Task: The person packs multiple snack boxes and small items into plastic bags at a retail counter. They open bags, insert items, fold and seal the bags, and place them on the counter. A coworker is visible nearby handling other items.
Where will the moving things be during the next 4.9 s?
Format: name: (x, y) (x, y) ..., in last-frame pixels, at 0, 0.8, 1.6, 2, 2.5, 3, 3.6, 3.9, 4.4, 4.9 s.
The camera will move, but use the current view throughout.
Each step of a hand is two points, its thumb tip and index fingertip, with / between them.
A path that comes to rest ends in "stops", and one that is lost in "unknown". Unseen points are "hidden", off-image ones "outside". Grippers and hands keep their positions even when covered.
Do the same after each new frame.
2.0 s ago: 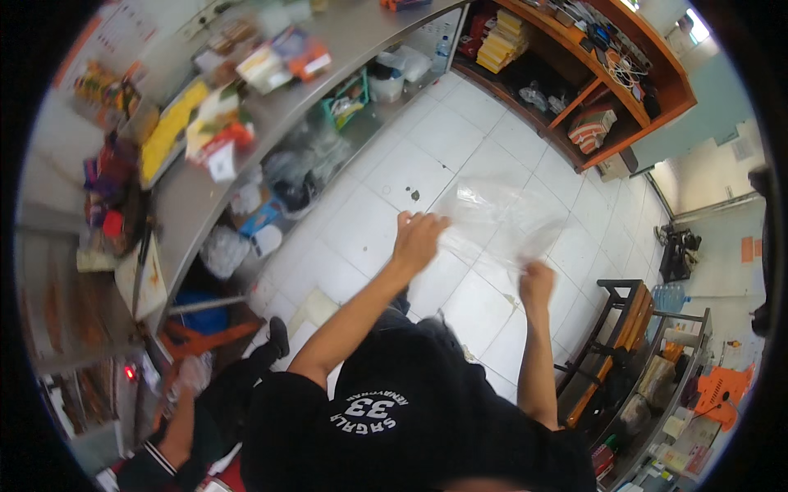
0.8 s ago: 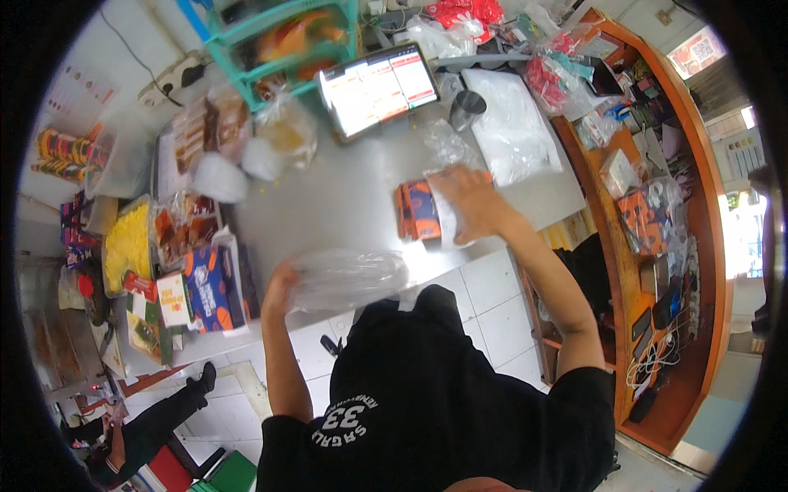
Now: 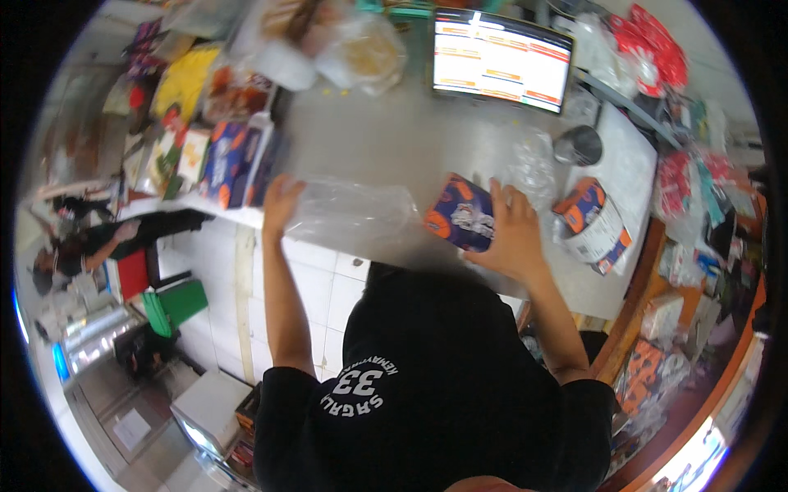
clear plastic carrier bag: (355, 213) (401, 192) (422, 207) (447, 221) (468, 234) (469, 232) (403, 241) (412, 218) (452, 230) (451, 233)
blue and orange food box: (462, 214) (424, 213) (426, 208) (438, 208) (467, 232) (467, 232) (467, 232) hidden hidden hidden
blue and orange food box with receipt: (592, 225) (592, 225) (592, 225) (592, 225) (589, 221) (596, 232) (446, 206) (454, 216) (465, 213) (459, 219)
left hand: (297, 185)/(286, 179) (391, 187)/(389, 177) (456, 243)/(489, 213) (453, 248)/(484, 215) (385, 258)/(400, 240) (388, 233)/(371, 240) (392, 226)/(379, 172) (398, 209)/(379, 157) (426, 266)/(461, 231) (402, 274)/(419, 251)
right hand: (485, 246)/(506, 177) (415, 236)/(410, 180) (478, 232)/(484, 235) (485, 304)/(485, 307) (585, 249)/(615, 197) (591, 252)/(618, 188) (457, 267)/(461, 161) (471, 252)/(464, 190) (452, 250)/(436, 185) (509, 244)/(515, 245)

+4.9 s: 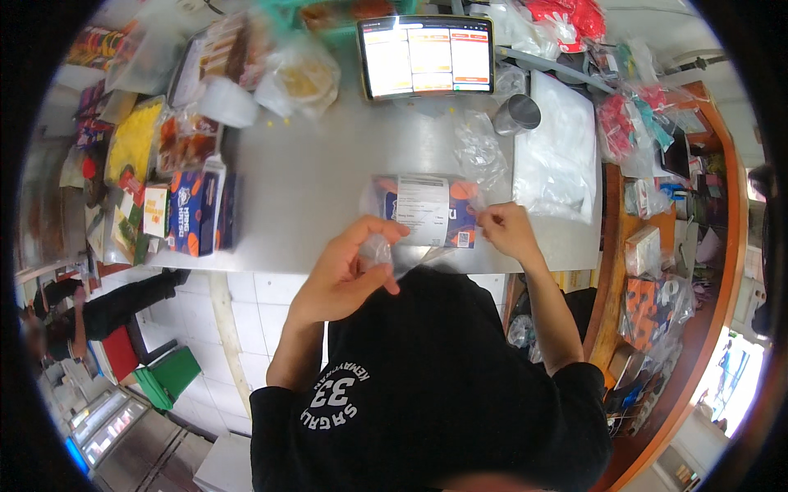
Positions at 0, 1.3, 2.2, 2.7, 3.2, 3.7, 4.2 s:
clear plastic carrier bag: (419, 221) (419, 217) (427, 234) (425, 219) (415, 220) (411, 213) (416, 203)
left hand: (382, 267)/(394, 240) (455, 253)/(461, 216) (376, 220)/(381, 189) (332, 225)/(330, 190) (355, 213)/(347, 174) (343, 214)/(347, 183) (348, 211)/(345, 172)
right hand: (476, 221)/(481, 221) (502, 260)/(497, 259) (514, 251)/(530, 238) (485, 158)/(478, 147) (368, 226)/(367, 219) (486, 196)/(467, 187) (503, 6)/(506, 1)

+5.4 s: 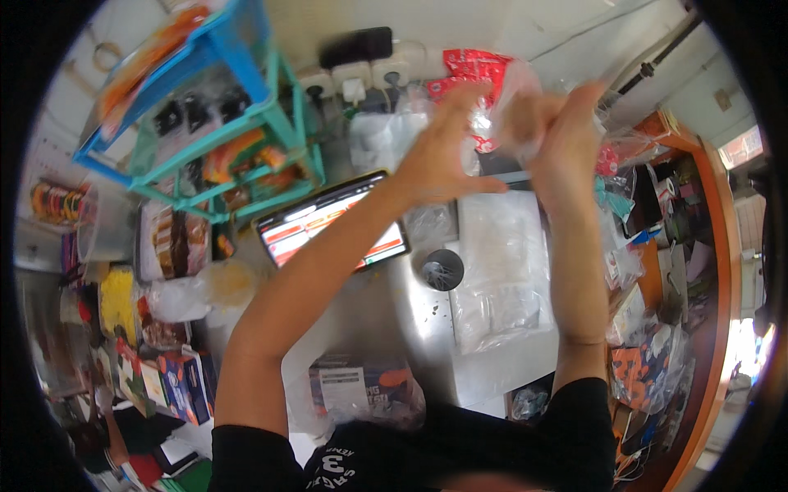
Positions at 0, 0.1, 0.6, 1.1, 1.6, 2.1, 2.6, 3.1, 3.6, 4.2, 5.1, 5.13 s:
clear plastic carrier bag: (363, 394) (363, 394) (363, 394) (363, 394) (377, 385) (375, 380) (368, 392) (383, 387) (382, 392) stops
small clear plastic bag: (515, 113) (485, 190) (353, 373) (320, 410) (334, 391) (339, 383) hidden hidden hidden hidden hidden hidden
left hand: (493, 179)/(483, 105) (494, 207)/(492, 164) (331, 435)/(269, 392) (338, 449)/(313, 434) (305, 385)/(311, 369) (318, 375)/(311, 353) (348, 404)/(343, 388) (354, 394)/(352, 379) (362, 399)/(356, 376) (378, 411)/(382, 405) stops
right hand: (587, 78)/(547, 141) (509, 182)/(519, 195) (423, 395)/(426, 385) (329, 410)/(322, 402) (334, 415)/(326, 401) (333, 411)/(331, 396) (431, 417)/(414, 396) (406, 414)/(405, 363) (387, 398)/(388, 392) (352, 289)/(355, 221) (359, 285)/(360, 235) (359, 286)/(359, 238)

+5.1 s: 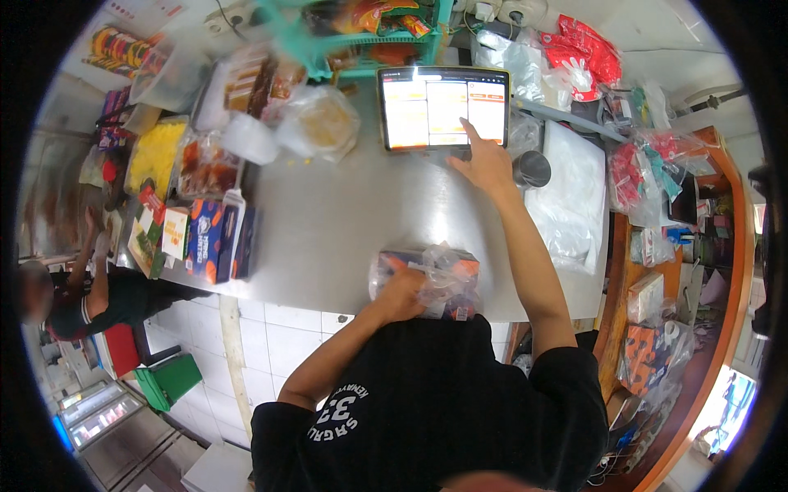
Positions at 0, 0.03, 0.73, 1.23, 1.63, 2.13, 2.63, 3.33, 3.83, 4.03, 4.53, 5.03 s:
clear plastic carrier bag: (431, 280) (431, 280) (437, 286) (450, 291) (439, 292) (435, 300) (458, 299) (460, 290) (457, 293) (465, 301) (458, 284) (473, 292)
blue and orange food box with receipt: (427, 280) (427, 280) (431, 276) (428, 274) (428, 273) (437, 281) (448, 286) (444, 270) (446, 272) (449, 281) (442, 259) (450, 265)
left hand: (434, 295)/(439, 286) (434, 295)/(439, 287) (449, 308)/(453, 296) (458, 301)/(454, 295) (417, 282)/(418, 259) (448, 301)/(458, 280) (454, 301)/(461, 297) (445, 276)/(452, 273) (453, 286)/(462, 280) (448, 277)/(457, 272) (442, 249)/(440, 248) (447, 260)/(452, 247)
right hand: (451, 164)/(465, 121) (450, 165)/(463, 123) (421, 307)/(426, 272) (412, 270)/(404, 263) (410, 274)/(399, 269) (406, 318)/(401, 300) (527, 172)/(533, 173) (523, 150)/(524, 151) (557, 246)/(558, 244) (499, 269)/(495, 269) (457, 278)/(456, 278) (449, 272)/(458, 261)

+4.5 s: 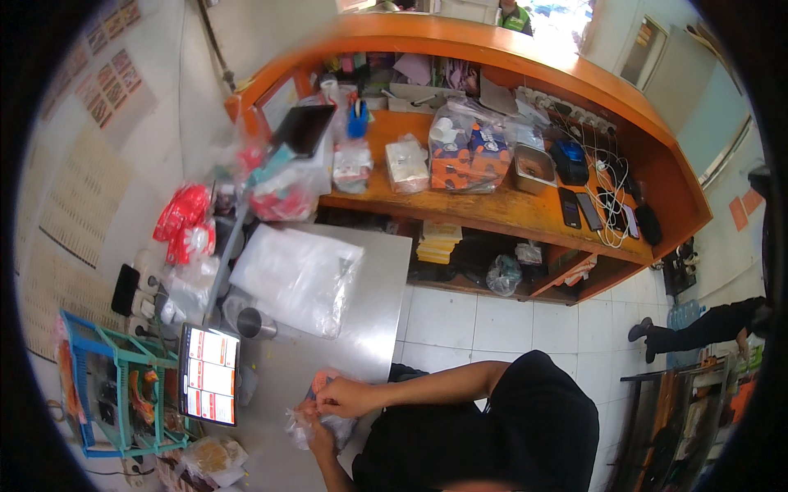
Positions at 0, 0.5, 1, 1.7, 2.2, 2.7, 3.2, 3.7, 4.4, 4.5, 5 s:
left hand: (307, 411)/(313, 407) (313, 411)/(300, 407) (307, 422)/(306, 424) (334, 423)/(327, 416) (354, 427)/(345, 424) (339, 426)/(335, 425) (339, 426)/(334, 424) (347, 426)/(335, 419) (322, 428)/(316, 426) (323, 428)/(318, 425) (324, 422)/(303, 410)
right hand: (322, 410)/(325, 409) (322, 412)/(314, 403) (327, 423)/(318, 422) (326, 408)/(323, 412) (338, 419)/(334, 417) (329, 418)/(323, 417) (335, 421)/(323, 421) (350, 419)/(342, 420) (324, 431)/(320, 428) (326, 424)/(324, 421) (340, 410)/(313, 391)

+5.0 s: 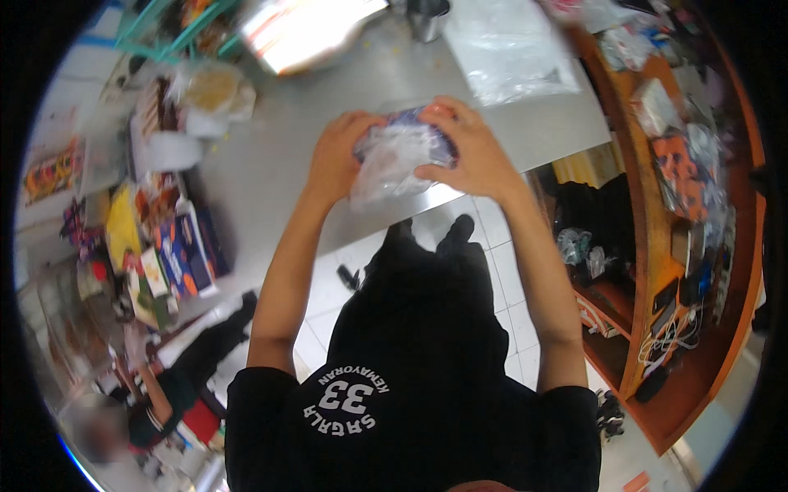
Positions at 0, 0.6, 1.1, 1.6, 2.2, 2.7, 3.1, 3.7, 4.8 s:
clear plastic carrier bag: (400, 154) (405, 149) (423, 140) (768, 241) hidden hidden hidden hidden hidden
blue and orange food box: (404, 150) (403, 170) (429, 162) (758, 247) hidden hidden hidden hidden hidden
blue and orange food box with receipt: (404, 138) (403, 149) (437, 147) (764, 246) hidden hidden hidden hidden hidden
left hand: (387, 158)/(383, 126) (388, 153)/(382, 130) (353, 49)/(386, 70) (748, 168)/(748, 191) unknown
right hand: (423, 167)/(425, 120) (425, 155)/(422, 117) (451, 137)/(450, 137) unknown

